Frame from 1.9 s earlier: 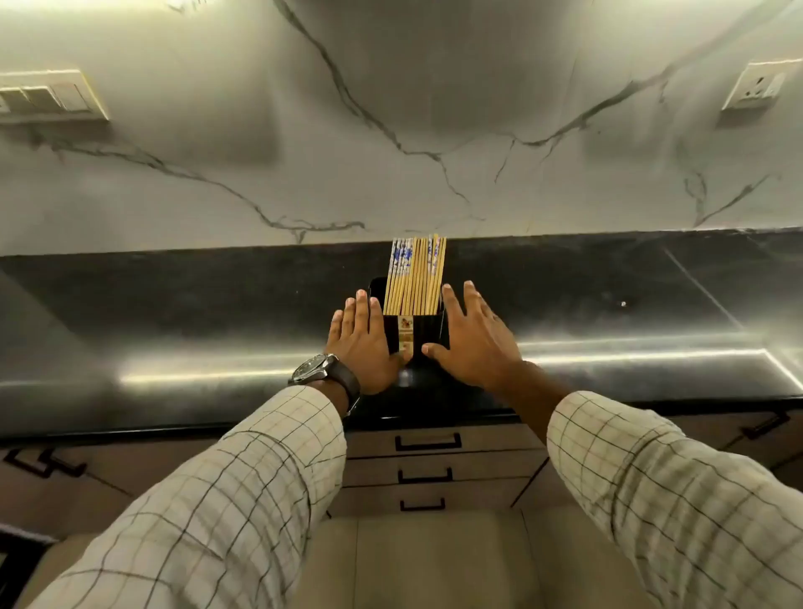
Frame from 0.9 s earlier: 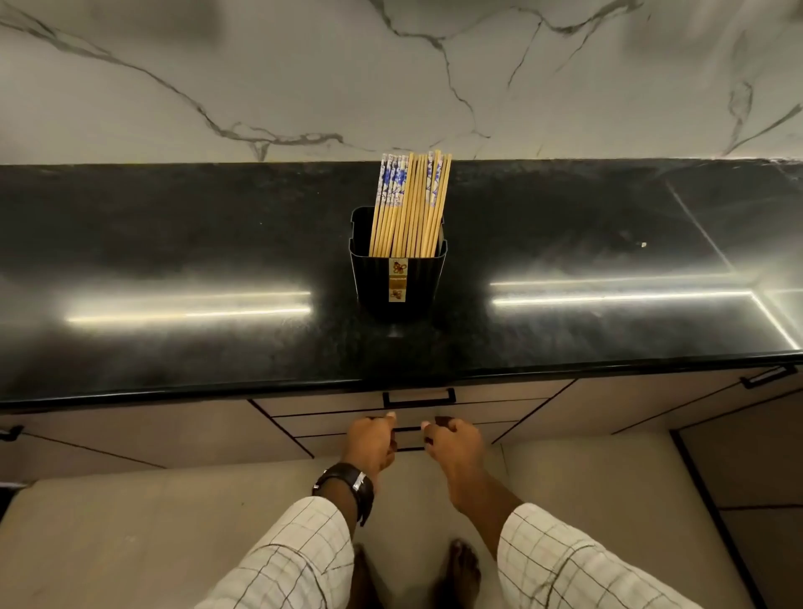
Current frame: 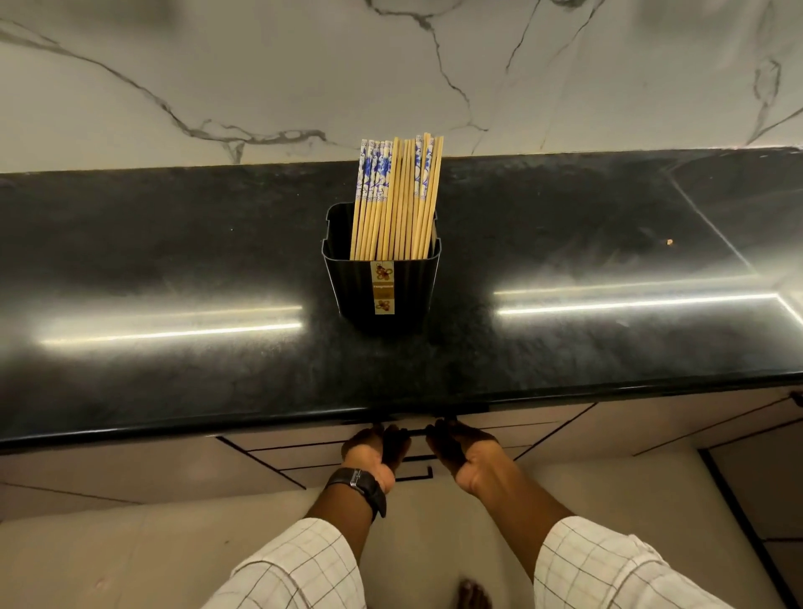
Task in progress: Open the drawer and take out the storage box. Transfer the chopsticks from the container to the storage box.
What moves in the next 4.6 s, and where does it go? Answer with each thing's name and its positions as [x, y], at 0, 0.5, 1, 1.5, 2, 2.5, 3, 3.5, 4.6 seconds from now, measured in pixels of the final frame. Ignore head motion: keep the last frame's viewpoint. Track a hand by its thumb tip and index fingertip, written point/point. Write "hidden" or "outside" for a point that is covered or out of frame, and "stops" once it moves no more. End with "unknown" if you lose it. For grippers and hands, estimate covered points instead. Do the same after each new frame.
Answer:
kitchen drawer with black handle: [412, 419] [418, 441] [422, 467] [420, 509] [422, 545] [426, 574] [429, 595] [431, 446] [431, 446]
left hand: [381, 434]/[382, 427] [383, 462]/[388, 454] [385, 520]/[396, 513] [388, 577]/[396, 568] outside/[396, 596] outside outside outside [352, 478]/[356, 505]
right hand: [448, 426]/[441, 424] [448, 455]/[443, 448] [461, 511]/[454, 501] [469, 565]/[460, 555] [476, 604]/[470, 596] outside outside outside [508, 467]/[514, 480]

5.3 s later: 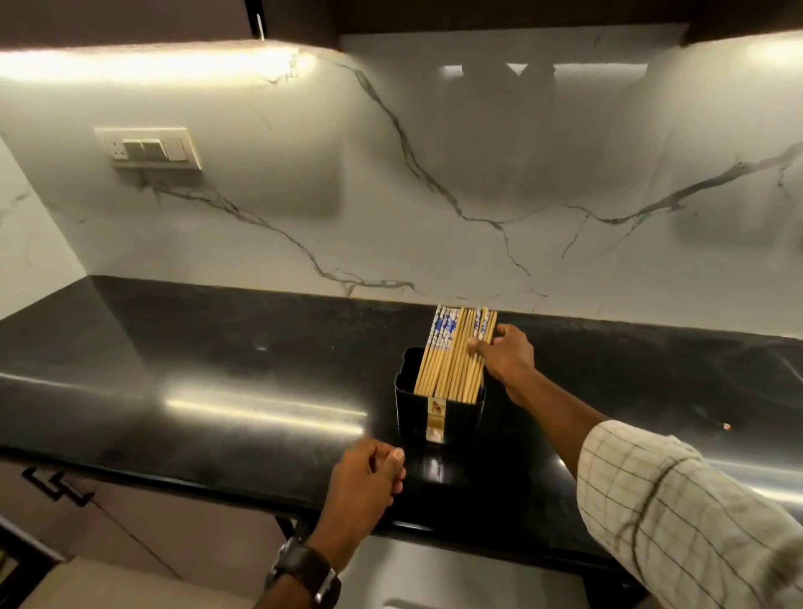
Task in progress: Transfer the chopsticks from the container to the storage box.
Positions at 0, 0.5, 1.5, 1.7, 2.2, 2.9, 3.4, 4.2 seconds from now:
bunch of blue-patterned wooden chopsticks: [478, 358] [468, 350] [510, 275] [514, 317] [533, 437] [586, 492] [447, 532] [426, 556]
left hand: [395, 452]/[400, 462] [392, 481]/[397, 489] [444, 388]/[451, 388] [442, 373]/[448, 372] [448, 465]/[457, 468] [376, 464]/[379, 456] [430, 459]/[427, 450] [386, 484]/[388, 470]
right hand: [472, 340]/[489, 330] [477, 333]/[477, 336] [533, 258]/[534, 257] [552, 297]/[555, 296] [567, 403]/[562, 397] [613, 419]/[601, 409] [447, 484]/[435, 479] [534, 577]/[496, 584]

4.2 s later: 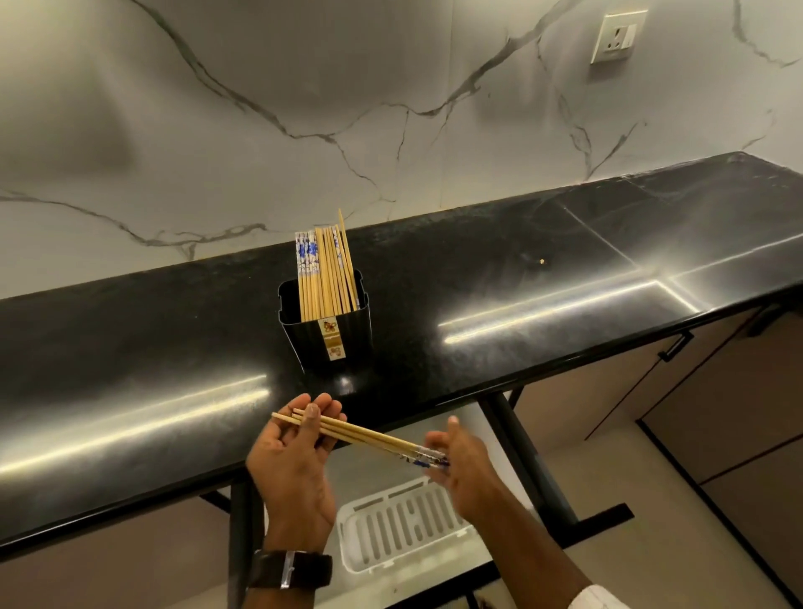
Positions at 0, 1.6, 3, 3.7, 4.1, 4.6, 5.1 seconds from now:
bunch of blue-patterned wooden chopsticks: [364, 438] [418, 506] hidden [418, 490] stops
bunch of blue-patterned wooden chopsticks: hidden hidden [338, 213] [359, 252] [350, 284] [306, 344] [334, 388]
left hand: [310, 410]/[308, 399] [387, 511]/[393, 507] [346, 303]/[314, 282] [374, 285]/[388, 287] [369, 321]/[383, 337] [310, 334]/[323, 323] [351, 396]/[358, 384]
right hand: [452, 422]/[427, 441] [460, 478]/[450, 482] [340, 184]/[334, 191] [376, 221]/[366, 228] [381, 240]/[384, 236] [406, 300]/[416, 296] [411, 428]/[383, 427]

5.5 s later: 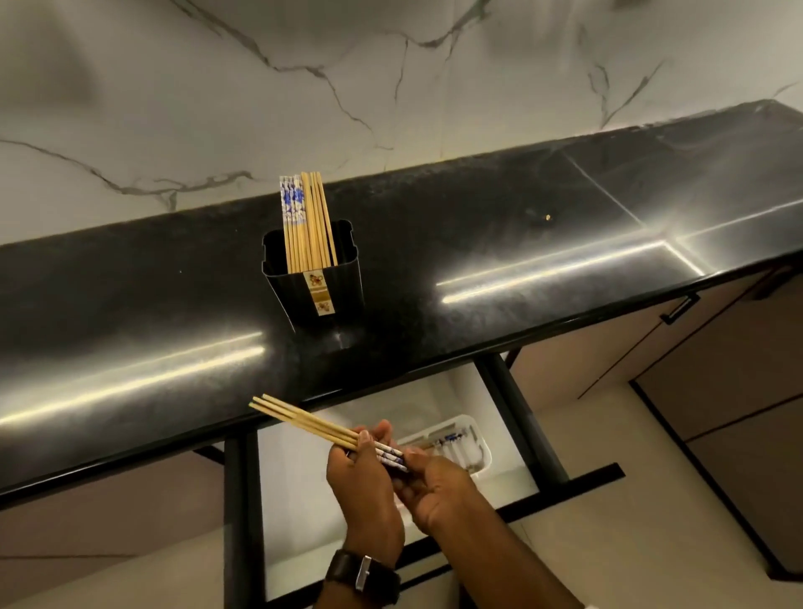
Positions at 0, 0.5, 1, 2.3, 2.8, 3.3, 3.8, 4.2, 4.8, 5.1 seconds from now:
bunch of blue-patterned wooden chopsticks: [333, 433] [395, 476] [408, 463] hidden hidden [411, 449] hidden hidden hidden hidden
bunch of blue-patterned wooden chopsticks: hidden hidden hidden [327, 224] [327, 161] [325, 282] [387, 457] [403, 480] [421, 467] hidden
left hand: [361, 439]/[365, 433] [368, 486]/[373, 487] [380, 484]/[378, 484] [323, 266]/[303, 241] [317, 214]/[305, 190] [321, 268]/[326, 267] [373, 452]/[370, 449] [388, 480]/[387, 474] [381, 463]/[379, 464] [323, 390]/[329, 396]
right hand: [403, 462]/[395, 459] [434, 462]/[435, 462] [448, 452]/[441, 457] [315, 189]/[317, 196] [307, 108]/[301, 113] [358, 276]/[350, 281] [449, 434]/[447, 442] [449, 458]/[446, 458] [453, 435]/[437, 442] [444, 339]/[439, 337]

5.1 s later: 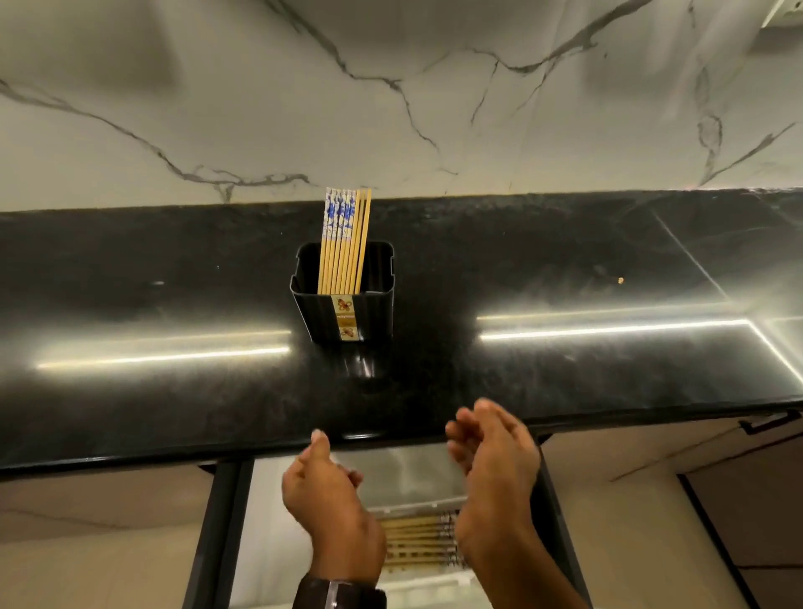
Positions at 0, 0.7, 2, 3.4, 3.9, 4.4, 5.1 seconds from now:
bunch of blue-patterned wooden chopsticks: hidden [358, 242] [386, 412] [410, 537] [408, 540] [406, 542] hidden
left hand: [323, 434]/[329, 442] [354, 283]/[363, 261] [389, 383]/[404, 382] [354, 538]/[353, 534] unknown
right hand: [473, 408]/[468, 402] [353, 225]/[362, 221] [479, 406]/[498, 398] [478, 537]/[475, 538] unknown

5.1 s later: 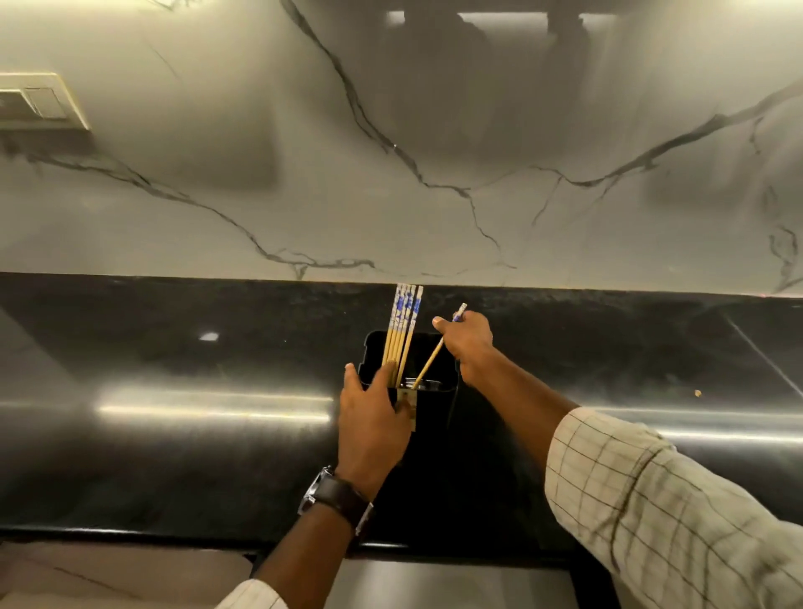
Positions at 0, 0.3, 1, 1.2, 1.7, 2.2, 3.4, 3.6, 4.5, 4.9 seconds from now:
bunch of blue-patterned wooden chopsticks: [434, 352] [405, 336] [413, 331] [440, 296] [466, 578] outside hidden hidden hidden hidden
bunch of blue-patterned wooden chopsticks: [395, 339] [395, 339] [395, 339] [395, 339] [395, 339] [395, 339] [395, 339] [389, 340] [468, 574] outside
left hand: [406, 399]/[394, 365] [401, 399]/[394, 369] [402, 395]/[387, 364] [403, 380]/[361, 351] [425, 561]/[433, 556] outside [423, 409]/[395, 373] [428, 409]/[410, 372] [418, 565]/[426, 555] outside
right hand: [436, 319]/[443, 325] [406, 305]/[406, 305] [414, 302]/[418, 297] [460, 261]/[463, 253] [521, 568]/[520, 564] outside [442, 332]/[446, 323] [388, 312]/[408, 306] [522, 560]/[517, 557] outside

